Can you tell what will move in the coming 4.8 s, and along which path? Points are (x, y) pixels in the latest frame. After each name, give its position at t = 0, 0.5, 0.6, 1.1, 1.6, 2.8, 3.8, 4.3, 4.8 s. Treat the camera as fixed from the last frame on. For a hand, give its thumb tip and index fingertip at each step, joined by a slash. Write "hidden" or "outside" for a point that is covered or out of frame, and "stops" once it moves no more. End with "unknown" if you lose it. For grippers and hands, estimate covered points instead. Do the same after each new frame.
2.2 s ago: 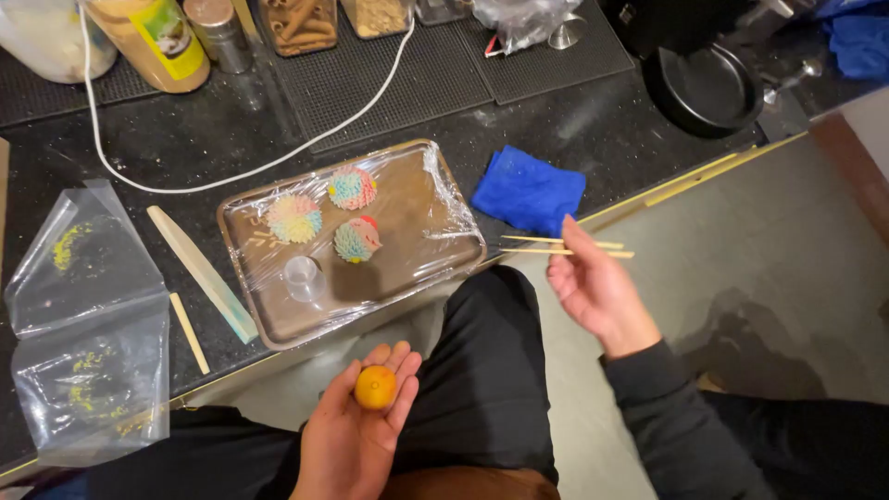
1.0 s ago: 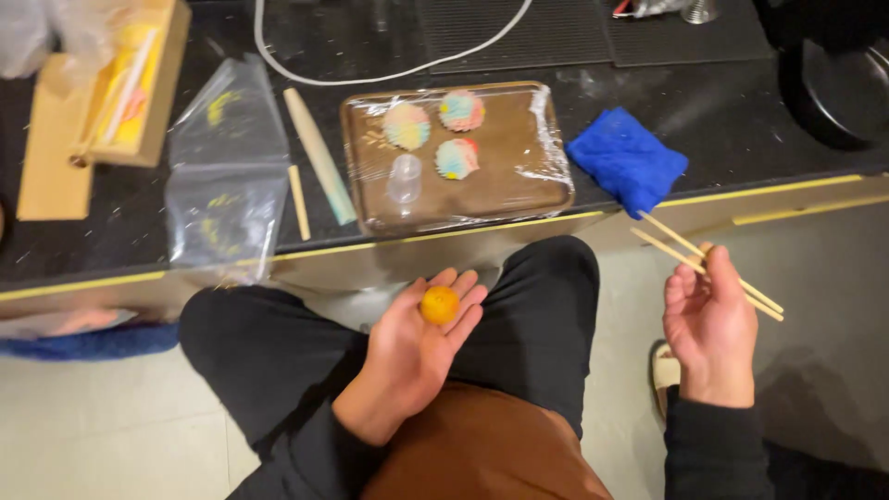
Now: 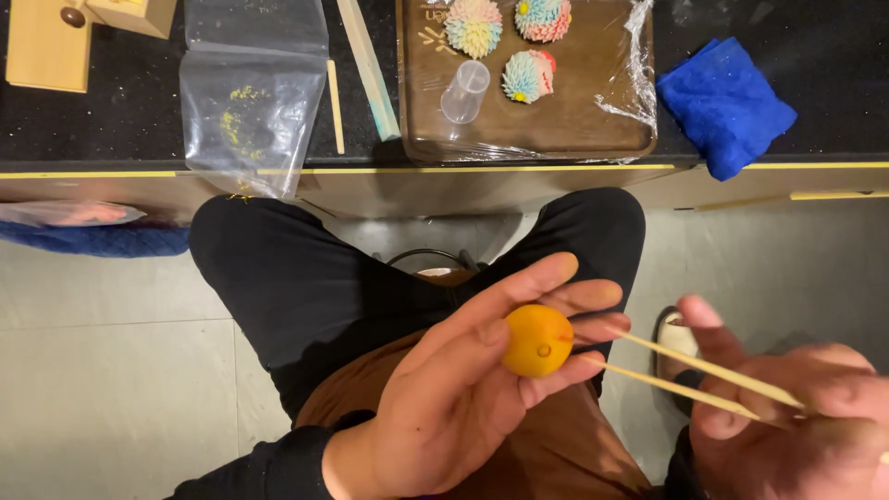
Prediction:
orange-yellow dough ball: (536, 340) (536, 336) (536, 337) (537, 338) (537, 339) (522, 318) (510, 317) (523, 326) (522, 326)
pair of pointed wooden chopsticks: (750, 399) (743, 386) (744, 388) (739, 387) (738, 386) (731, 400) (737, 370) (731, 377) (726, 370)
left hand: (505, 327)/(570, 265) (497, 309)/(569, 267) (498, 311)/(568, 265) (499, 312)/(570, 264) (499, 311)/(571, 267) (521, 319)/(549, 255) (482, 278)/(544, 257) (493, 293)/(559, 276) (493, 294)/(556, 274)
right hand: (756, 410)/(814, 407) (803, 410)/(770, 374) (799, 406)/(769, 381) (787, 397)/(755, 370) (779, 394)/(751, 367) (765, 409)/(711, 384) (772, 360)/(729, 349) (764, 367)/(724, 360) (761, 361)/(721, 354)

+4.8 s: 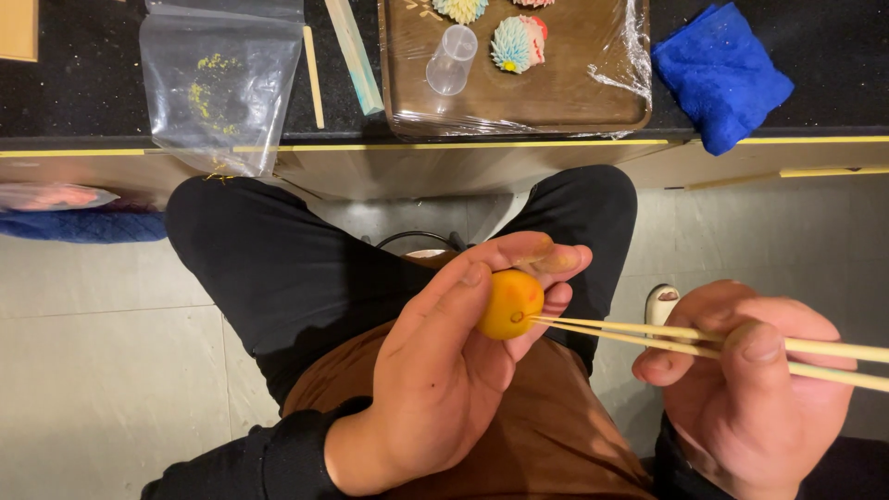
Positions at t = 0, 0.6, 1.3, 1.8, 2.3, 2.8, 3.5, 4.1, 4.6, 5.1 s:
right hand: (757, 335)/(714, 329) (752, 332)/(712, 320) (744, 324)/(703, 315) (742, 321)/(704, 312) (745, 320)/(704, 311) (745, 320)/(707, 310) (745, 317)/(707, 309) (743, 319)/(705, 311) (740, 321)/(706, 323) (736, 320)/(700, 337)

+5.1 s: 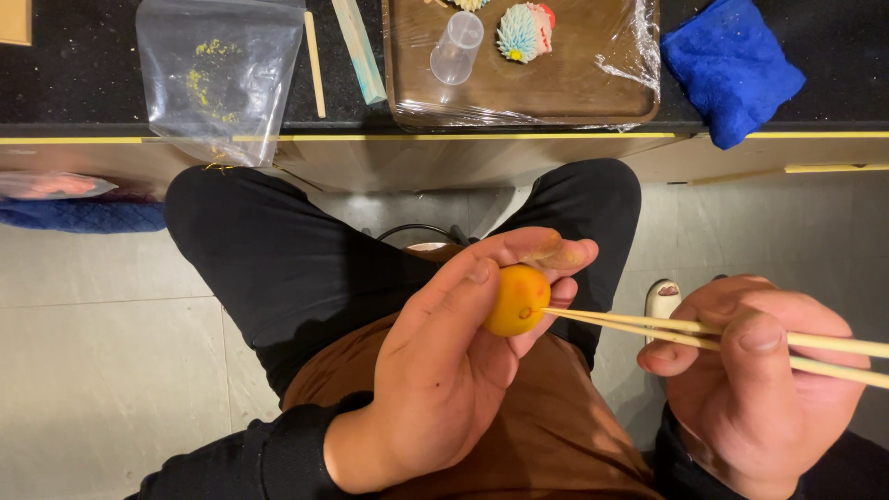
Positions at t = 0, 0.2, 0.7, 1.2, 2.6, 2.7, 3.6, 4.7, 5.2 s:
orange-yellow dough ball: (518, 300) (518, 300) (517, 300) (516, 300) (505, 292) (496, 285) (490, 259) (496, 264) (475, 241)
pair of pointed wooden chopsticks: (722, 337) (722, 339) (724, 341) (725, 341) (753, 333) (768, 333) (626, 265) (662, 217) (641, 261)
left hand: (486, 268)/(554, 243) (486, 267)/(553, 243) (484, 268)/(552, 243) (486, 266)/(553, 242) (472, 260)/(523, 203) (462, 239)/(527, 200) (466, 220)/(504, 181) (482, 211)/(518, 233) (443, 208)/(499, 194)
right hand: (747, 319)/(708, 336) (748, 317)/(699, 350) (752, 320)/(712, 335) (757, 320)/(711, 358) (819, 319)/(768, 317) (816, 294)/(782, 315) (675, 229)/(643, 248) (713, 189)/(684, 201) (683, 226)/(638, 235)

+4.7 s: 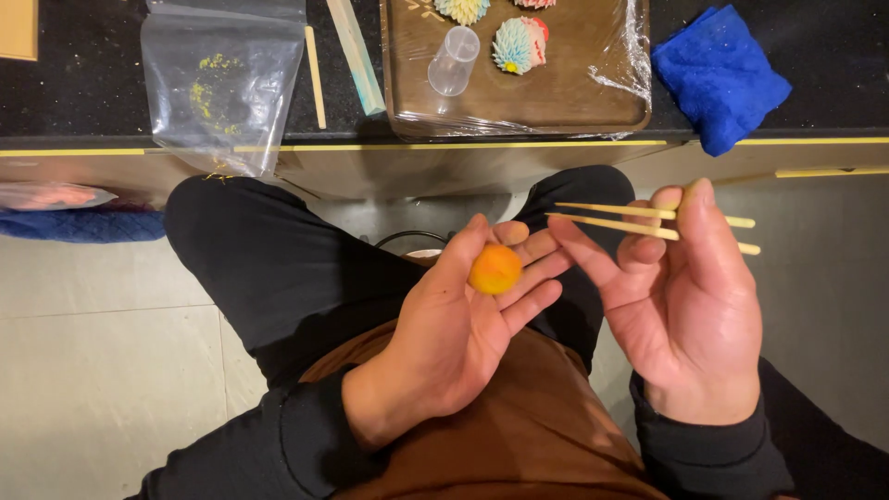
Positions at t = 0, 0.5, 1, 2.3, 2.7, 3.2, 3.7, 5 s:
orange-yellow dough ball: (495, 269) (474, 248) (493, 250) (503, 292) (502, 290) (502, 287) (502, 286) (490, 283)
pair of pointed wooden chopsticks: (654, 222) (635, 265) (608, 248) (712, 335) (706, 334) (705, 331) (707, 330) (717, 332)
left hand: (480, 218)/(515, 239) (442, 216)/(496, 201) (469, 223)/(509, 204) (466, 258)/(522, 232) (462, 257)/(517, 227) (463, 252)/(517, 222) (462, 251)/(518, 220) (457, 253)/(509, 240)
right hand: (703, 195)/(675, 207) (674, 231)/(631, 240) (642, 221)/(610, 237) (740, 335)/(698, 312) (730, 331)/(694, 315) (727, 324)/(688, 305) stops

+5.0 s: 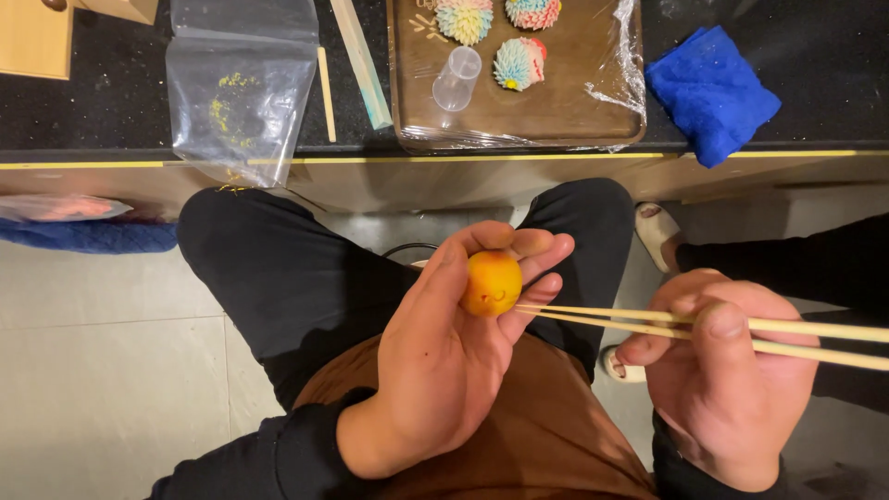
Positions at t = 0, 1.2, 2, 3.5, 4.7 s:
right hand: (718, 314)/(682, 303) (699, 304)/(668, 298) (701, 303)/(671, 300) (700, 302)/(659, 335) (698, 310)/(661, 351)

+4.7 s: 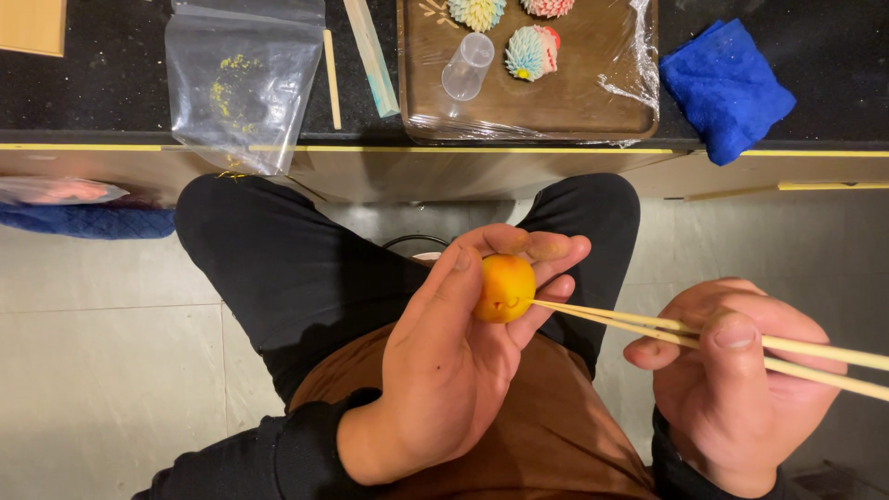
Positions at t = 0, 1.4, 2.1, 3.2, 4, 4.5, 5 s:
orange-yellow dough ball: (503, 287) (496, 268) (496, 269) (514, 304) stops
pair of pointed wooden chopsticks: (715, 339) (789, 195) (708, 285) (717, 333) (711, 333) stops
left hand: (468, 253)/(526, 247) (471, 231)/(506, 203) (483, 223)/(547, 228) (508, 265)/(566, 260) (513, 264)/(564, 273) stops
right hand: (719, 313)/(675, 353) (801, 174)/(789, 184) (725, 266)/(691, 268) (728, 315)/(693, 317) (723, 311)/(683, 326) (717, 316)/(686, 313) (715, 314)/(687, 314)

